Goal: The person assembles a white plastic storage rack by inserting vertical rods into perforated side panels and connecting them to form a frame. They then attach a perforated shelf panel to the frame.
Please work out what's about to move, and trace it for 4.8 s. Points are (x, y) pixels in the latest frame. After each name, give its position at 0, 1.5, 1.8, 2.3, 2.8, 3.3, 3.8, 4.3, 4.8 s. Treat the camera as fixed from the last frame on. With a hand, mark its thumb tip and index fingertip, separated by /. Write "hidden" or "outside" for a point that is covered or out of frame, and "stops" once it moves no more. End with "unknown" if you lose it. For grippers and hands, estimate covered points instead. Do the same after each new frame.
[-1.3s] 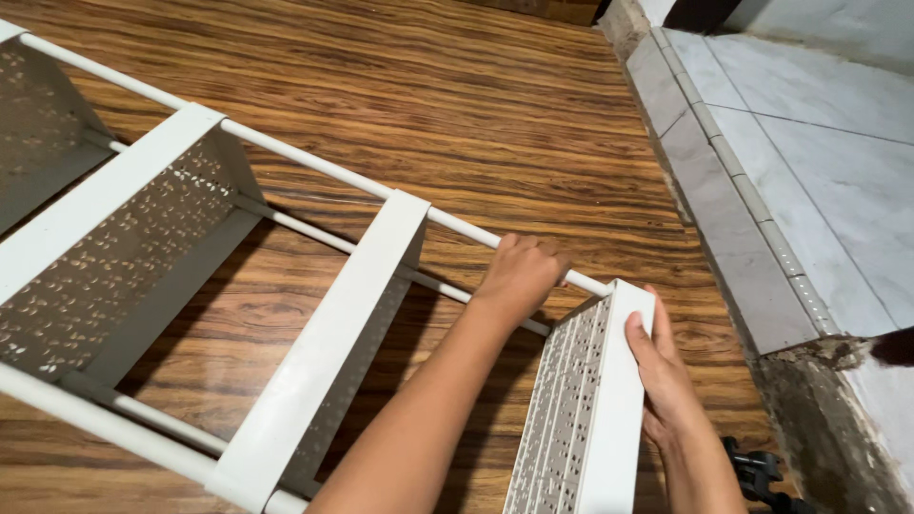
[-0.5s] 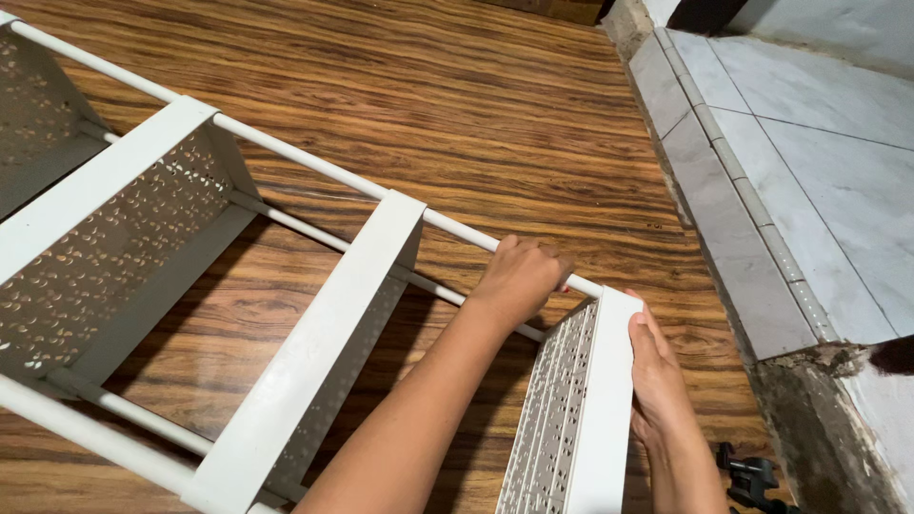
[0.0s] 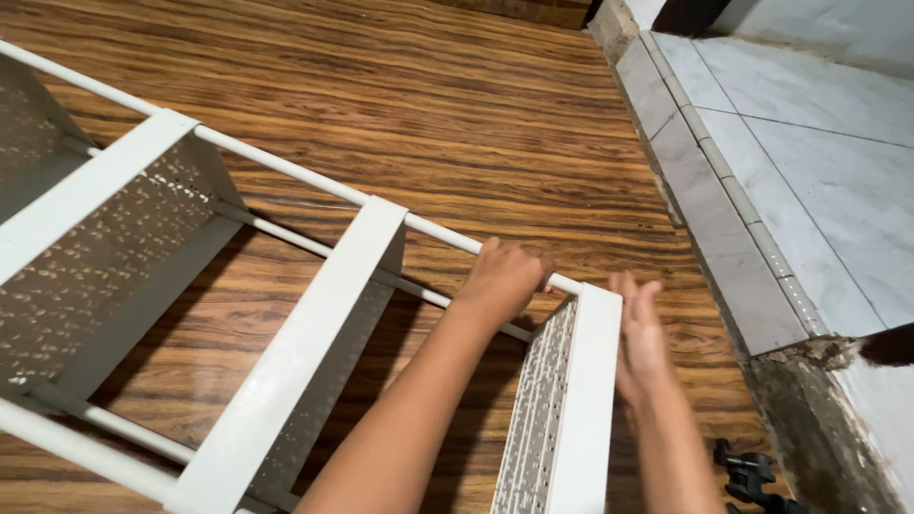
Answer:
white plastic storage rack: (228, 314) (63, 481) outside (94, 430) (167, 343) (154, 330) (134, 331) (146, 320) outside
left hand: (539, 279)/(542, 287) outside outside outside outside outside outside outside outside
right hand: (660, 277)/(626, 270) outside outside outside outside outside outside outside outside

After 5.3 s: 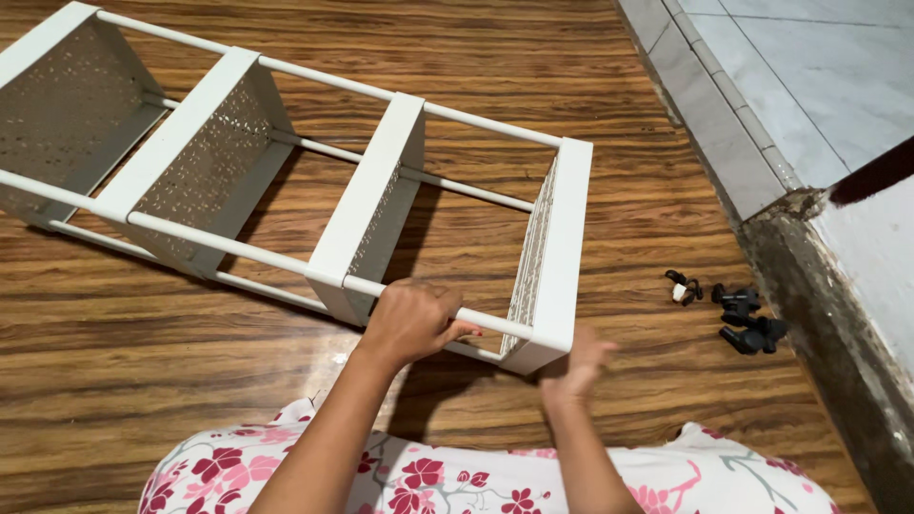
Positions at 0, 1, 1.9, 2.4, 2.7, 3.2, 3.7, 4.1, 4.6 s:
white plastic storage rack: (300, 200) (295, 198) (304, 188) (362, 144) (408, 134) stops
left hand: (480, 329)/(442, 312) (490, 329)/(453, 315) (492, 316)/(453, 313) (392, 262)/(391, 274) (353, 235)/(366, 204) (519, 167)/(527, 180) (519, 174)/(523, 180) (529, 189)/(503, 185) (302, 244)/(288, 229)
right hand: (610, 344)/(571, 331) (586, 274)/(616, 296) (552, 280)/(536, 277) (470, 343)/(467, 330) (501, 348)/(506, 339) (651, 353)/(671, 330) (646, 286)/(672, 265) (566, 301)/(551, 301) (510, 282)/(508, 293)

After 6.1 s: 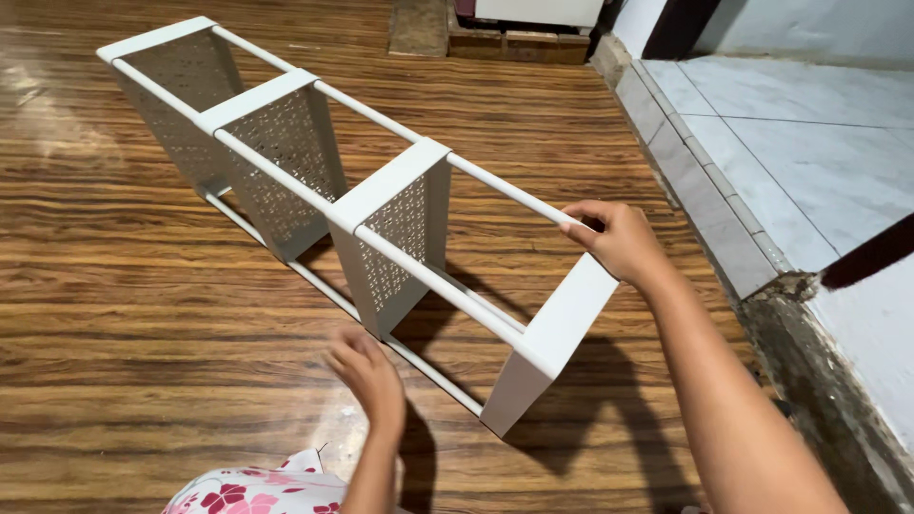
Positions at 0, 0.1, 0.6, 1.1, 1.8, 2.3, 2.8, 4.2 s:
white plastic storage rack: (350, 214) (345, 216) (340, 230) (296, 325) (313, 298) (304, 298) (275, 284) (252, 326)
left hand: (366, 342)/(355, 336) (371, 290)/(356, 270) (436, 236)/(428, 238) (573, 239)/(570, 206) (559, 215)/(529, 245) (548, 214)/(522, 242) (570, 262)/(551, 230) (493, 296)/(481, 305)
right hand: (566, 229)/(566, 217) (563, 227)/(567, 222) (480, 330)/(520, 329) (575, 377)/(560, 370) (706, 197)/(650, 190) (680, 188)/(650, 179) (629, 317)/(644, 286) (609, 310)/(603, 300)

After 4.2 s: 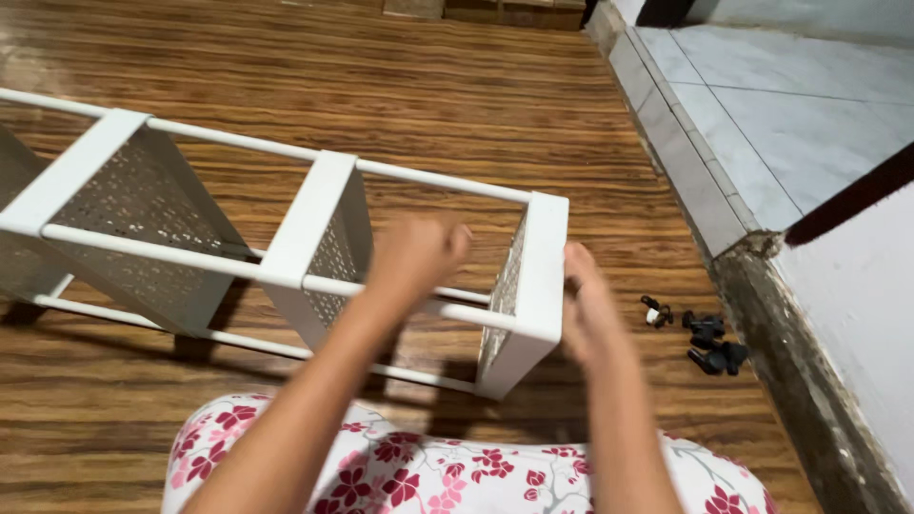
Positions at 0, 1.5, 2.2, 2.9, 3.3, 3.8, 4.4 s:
white plastic storage rack: (243, 250) (309, 192) (311, 191) (320, 227) (324, 196) (311, 178) (294, 194)
left hand: (460, 230)/(451, 240) (463, 293)/(450, 292) (452, 300)/(440, 297) (448, 183)/(446, 161) (456, 135)/(453, 132) (463, 230)/(461, 218) (500, 225)/(469, 262)
right hand: (567, 248)/(567, 243) (669, 275)/(645, 266) (501, 260)/(558, 232) (542, 221)/(571, 217) (554, 181)/(585, 161) (539, 278)/(582, 271) (684, 226)/(694, 204)

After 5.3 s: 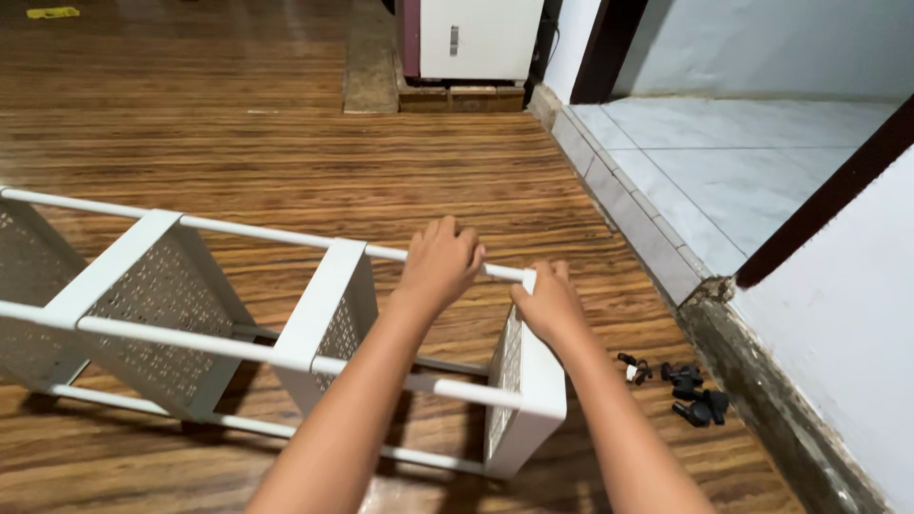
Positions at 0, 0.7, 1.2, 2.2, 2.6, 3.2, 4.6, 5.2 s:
white plastic storage rack: (264, 328) (254, 313) (240, 317) (219, 330) (210, 322) (326, 251) (416, 217) (362, 228)
left hand: (484, 247)/(470, 248) (478, 235)/(459, 264) (483, 246)/(463, 241) (464, 349)/(437, 384) (460, 352)/(441, 374) (414, 319)/(414, 323) (370, 361)/(376, 330) (309, 326)/(352, 314)
right hand: (512, 287)/(527, 272) (576, 199)/(572, 187) (516, 278)/(532, 253) (585, 356)/(588, 313) (519, 316)/(504, 277) (551, 280)/(533, 280) (513, 326)/(500, 338) (546, 312)/(527, 267)

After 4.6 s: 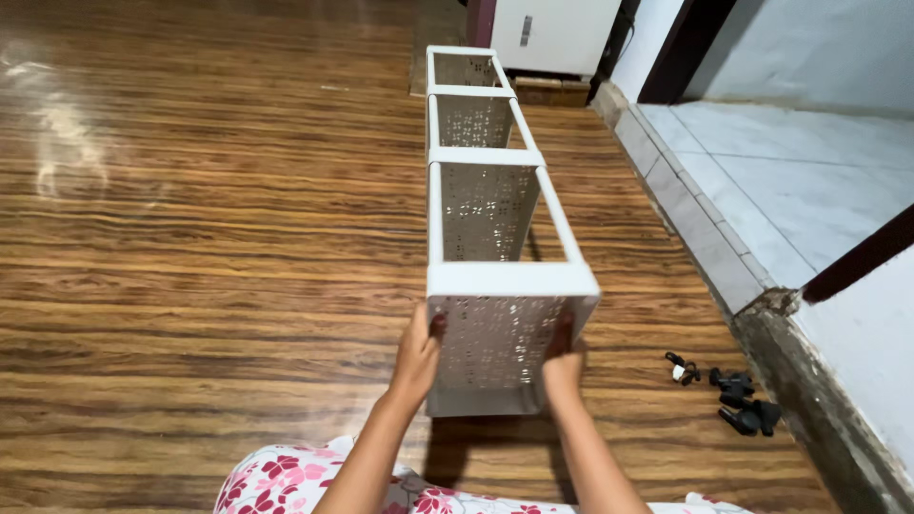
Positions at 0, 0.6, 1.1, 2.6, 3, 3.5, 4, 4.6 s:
white plastic storage rack: (483, 207) (438, 211) (447, 221) (450, 213) (442, 217) (458, 227) (436, 240) (434, 236)
small white plastic hook: (678, 373) (678, 373) (678, 373) (678, 373) (672, 374) (579, 357) (527, 389) (524, 365)
left hand: (433, 331)/(439, 304) (386, 292)/(420, 287) (434, 376)/(439, 370) (570, 264)/(557, 274) (565, 278)/(553, 283) (498, 346)/(500, 323) (520, 394)/(526, 391) (521, 384)/(490, 326)
right hand: (564, 317)/(548, 328) (602, 304)/(589, 260) (563, 307)/(544, 283) (595, 293)/(592, 279) (660, 379)/(669, 375) (588, 363)/(587, 357) (537, 393)/(534, 383) (528, 358)/(525, 347)

